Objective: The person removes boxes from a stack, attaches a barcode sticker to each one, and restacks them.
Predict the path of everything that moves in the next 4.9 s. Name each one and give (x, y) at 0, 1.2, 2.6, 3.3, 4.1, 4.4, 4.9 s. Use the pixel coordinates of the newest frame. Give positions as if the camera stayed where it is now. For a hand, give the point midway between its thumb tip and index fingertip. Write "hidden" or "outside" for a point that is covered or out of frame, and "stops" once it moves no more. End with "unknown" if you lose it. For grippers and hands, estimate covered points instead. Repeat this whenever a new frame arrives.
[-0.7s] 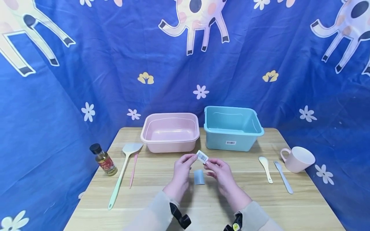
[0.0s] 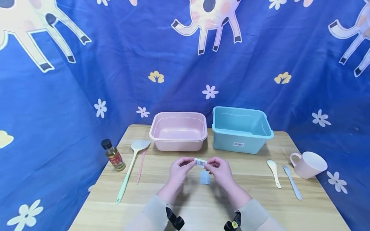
white barcode sticker: (200, 163) (177, 151) (178, 148) stops
left hand: (185, 161) (165, 153) (166, 148) stops
right hand: (196, 165) (170, 155) (172, 151) stops

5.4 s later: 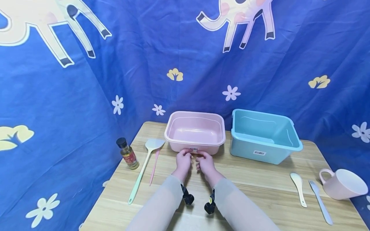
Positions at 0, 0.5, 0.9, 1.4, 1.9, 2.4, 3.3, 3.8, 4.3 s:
pink plastic basin: (195, 132) (195, 132) (195, 132) (195, 132) (195, 133) (189, 131) (255, 100) (280, 115) (272, 122)
white barcode sticker: (194, 150) (194, 149) (194, 149) (194, 149) (194, 150) (188, 148) (251, 119) (275, 133) (268, 140)
left hand: (181, 153) (182, 152) (181, 154) (157, 148) (155, 134) (148, 131) (206, 97) (233, 111) (228, 120)
right hand: (187, 156) (185, 153) (186, 155) (212, 152) (213, 140) (209, 135) (288, 103) (310, 122) (300, 131)

